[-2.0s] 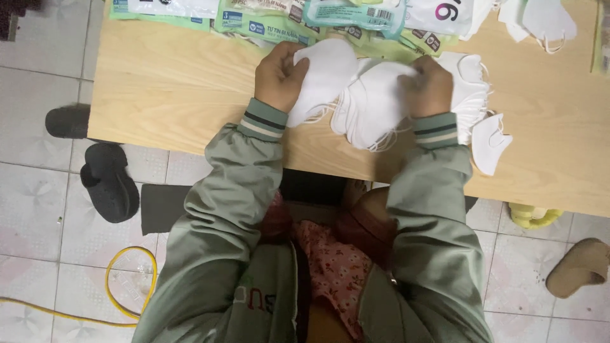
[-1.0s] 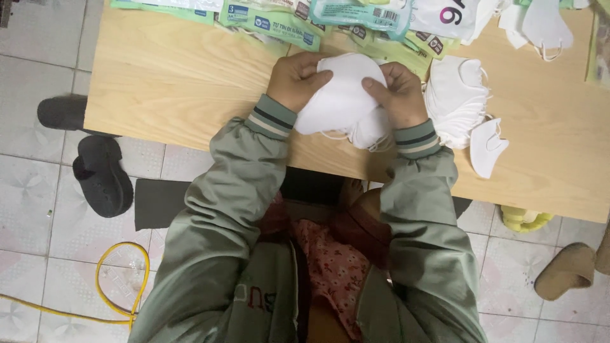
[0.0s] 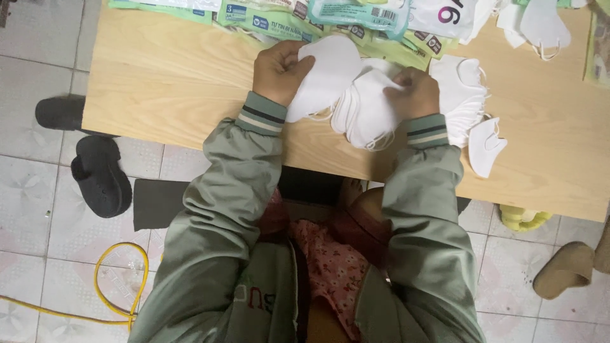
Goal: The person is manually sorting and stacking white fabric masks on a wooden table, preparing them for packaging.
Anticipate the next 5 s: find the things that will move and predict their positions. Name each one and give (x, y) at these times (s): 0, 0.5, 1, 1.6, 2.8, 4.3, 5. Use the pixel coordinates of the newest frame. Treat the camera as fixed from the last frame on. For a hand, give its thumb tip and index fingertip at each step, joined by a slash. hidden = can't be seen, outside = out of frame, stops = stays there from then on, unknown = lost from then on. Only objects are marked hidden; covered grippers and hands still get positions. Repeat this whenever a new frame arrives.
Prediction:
stack of white masks: (324, 74) (334, 86) (332, 91) (322, 74) (333, 95) (318, 87) (328, 99)
white fabric mask: (376, 103) (349, 86) hidden hidden hidden hidden hidden
white fabric mask: hidden hidden hidden hidden hidden (351, 105) (335, 98)
left hand: (311, 57)/(311, 48) (322, 65)/(324, 53) (327, 70)/(329, 56) (310, 58)/(309, 46) (328, 73)/(329, 58) (320, 68)/(323, 59) (334, 87)/(332, 61)
right hand: (389, 88)/(395, 84) (368, 83)/(377, 79) (352, 86)/(363, 76) (376, 98)/(390, 73) (358, 83)/(370, 80) (370, 99)/(378, 84) (340, 91)/(356, 75)

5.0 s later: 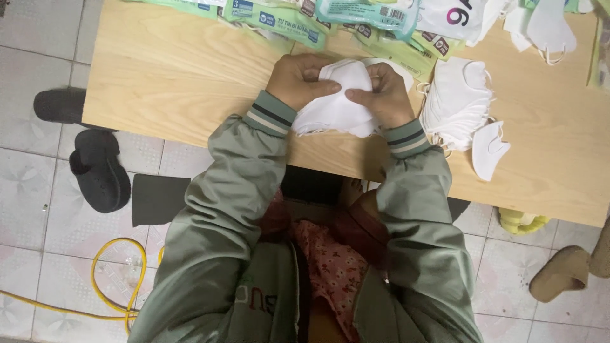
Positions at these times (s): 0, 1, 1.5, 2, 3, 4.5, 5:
stack of white masks: (334, 100) (316, 93) (317, 93) (327, 84) stops
white fabric mask: hidden (377, 90) (365, 84) (335, 75) hidden hidden hidden
white fabric mask: hidden hidden hidden hidden hidden (374, 97) (387, 93)
left hand: (341, 87)/(340, 61) (294, 71)/(300, 53) (306, 78)/(313, 54) (317, 53)/(321, 50) (313, 50)/(316, 43) stops
right hand: (346, 92)/(362, 76) (400, 80)/(404, 63) (386, 78)/(386, 68) (376, 69)/(389, 71) (388, 90)/(401, 66) (382, 90)/(402, 63) (398, 83)/(409, 77)

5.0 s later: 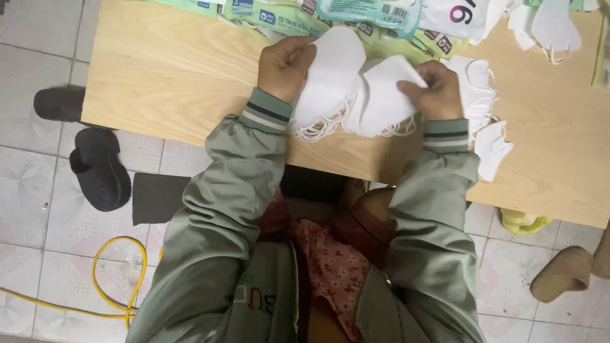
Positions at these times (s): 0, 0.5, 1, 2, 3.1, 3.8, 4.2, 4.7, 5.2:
stack of white masks: (328, 80) (339, 89) (334, 79) (337, 81) (342, 82) (354, 89) (346, 84) (339, 76) (338, 77)
white fabric mask: (389, 93) (355, 89) hidden hidden hidden hidden hidden hidden hidden
white fabric mask: hidden hidden hidden (378, 99) (402, 88) (363, 85) hidden hidden hidden
white fabric mask: hidden hidden hidden hidden hidden hidden hidden (378, 96) (401, 93)
left hand: (312, 48)/(318, 40) (329, 59)/(331, 49) (325, 54)/(327, 45) (315, 48)/(319, 40) (321, 50)/(324, 42) (338, 62)/(340, 49) (331, 57)/(332, 44) (318, 46)/(318, 34) (320, 49)/(321, 37)
right hand: (400, 83)/(411, 77) (371, 77)/(375, 67) (383, 117)/(389, 95) (392, 91)/(413, 67) (446, 74)/(440, 65) (398, 72)/(392, 71) (405, 69)/(400, 66) (394, 92)/(406, 85) (426, 85)/(434, 75)

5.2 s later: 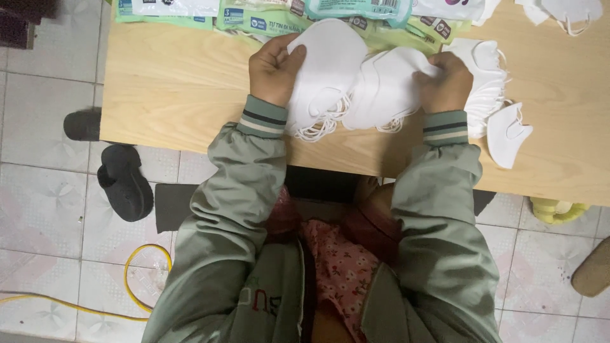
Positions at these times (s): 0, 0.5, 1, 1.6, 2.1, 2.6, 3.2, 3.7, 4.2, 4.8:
stack of white masks: (324, 74) (328, 79) (339, 86) (324, 73) (325, 75) (341, 86) (339, 85) (328, 76) (327, 76) (341, 87)
white fabric mask: (396, 84) (391, 79) (347, 82) hidden hidden hidden hidden hidden hidden hidden
white fabric mask: hidden hidden hidden (374, 91) (391, 85) (352, 84) hidden hidden hidden hidden
white fabric mask: hidden hidden hidden hidden hidden hidden hidden (375, 93) (401, 81) (347, 85)
left hand: (302, 48)/(302, 37) (312, 54)/(313, 42) (325, 63)/(323, 47) (301, 49)/(300, 36) (305, 51)/(306, 41) (323, 63)/(320, 51) (323, 64)/(321, 49) (305, 52)/(302, 40) (306, 52)/(304, 41) (326, 65)/(321, 49)
right hand: (421, 73)/(428, 61) (414, 70)/(419, 56) (366, 69)/(375, 68) (392, 82)/(409, 56) (425, 67)/(430, 62) (387, 67)/(391, 67) (376, 65)/(378, 64) (382, 85)/(401, 67) (422, 76)/(436, 68) (365, 82)/(373, 71)

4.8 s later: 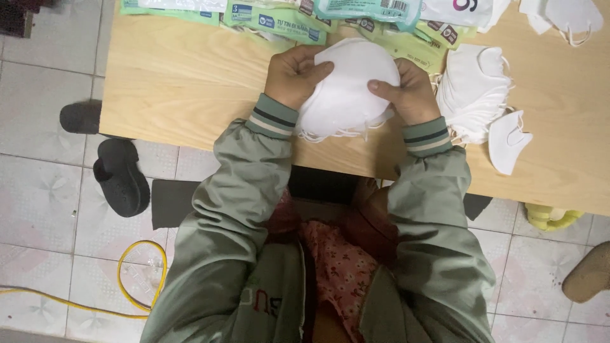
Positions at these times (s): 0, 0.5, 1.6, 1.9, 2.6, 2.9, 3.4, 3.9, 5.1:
stack of white masks: (346, 88) (337, 76) (326, 85) (342, 89) (312, 102) (312, 86) (361, 94) (368, 99) (368, 99)
thin bunch of white masks: hidden (379, 103) (374, 85) (346, 83) (294, 39) (253, 33) (275, 42) (314, 71) (312, 69)
left hand: (332, 66)/(328, 50) (316, 54)/(315, 42) (322, 56)/(327, 52) (331, 62)/(325, 54) (265, 35)/(262, 40) (208, 23)/(211, 26) (241, 33)/(243, 38) (293, 51)/(302, 51) (297, 52)/(303, 46)
right hand: (371, 84)/(378, 73) (390, 67)/(402, 62) (394, 78)/(394, 61) (368, 77)/(375, 68) (346, 71)/(348, 65) (273, 119)/(275, 89) (338, 109)/(344, 87) (390, 79)/(412, 51) (408, 68)/(410, 59)

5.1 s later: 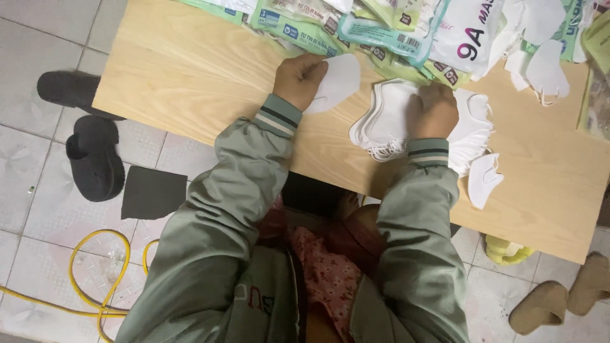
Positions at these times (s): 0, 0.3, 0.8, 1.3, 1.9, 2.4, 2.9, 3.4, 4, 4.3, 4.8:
thin bunch of white masks: (335, 82) (341, 83) (342, 109) (345, 99) (343, 93) (343, 91) (346, 110) (345, 105) (344, 94) stops
white fabric mask: (391, 112) (385, 115) (351, 112) hidden hidden hidden hidden hidden hidden hidden hidden
white fabric mask: hidden hidden hidden hidden (388, 114) (386, 126) (351, 111) hidden hidden hidden hidden
left hand: (324, 64)/(330, 60) (331, 68)/(334, 62) (345, 82)/(350, 79) (339, 78)/(341, 72) (334, 71)/(338, 68) (336, 71)/(339, 67) (345, 83)/(350, 79) (343, 80)/(344, 77) (337, 74)/(338, 68) stops
right hand: (417, 98)/(420, 91) (412, 105)/(421, 100) (375, 101)/(384, 97) (403, 92)/(402, 89) (401, 107)/(416, 93) (401, 114)/(416, 99) (364, 106)/(376, 96) (375, 95)/(385, 87) (398, 108)/(420, 95) (401, 107)/(419, 94) (405, 108)/(412, 103)

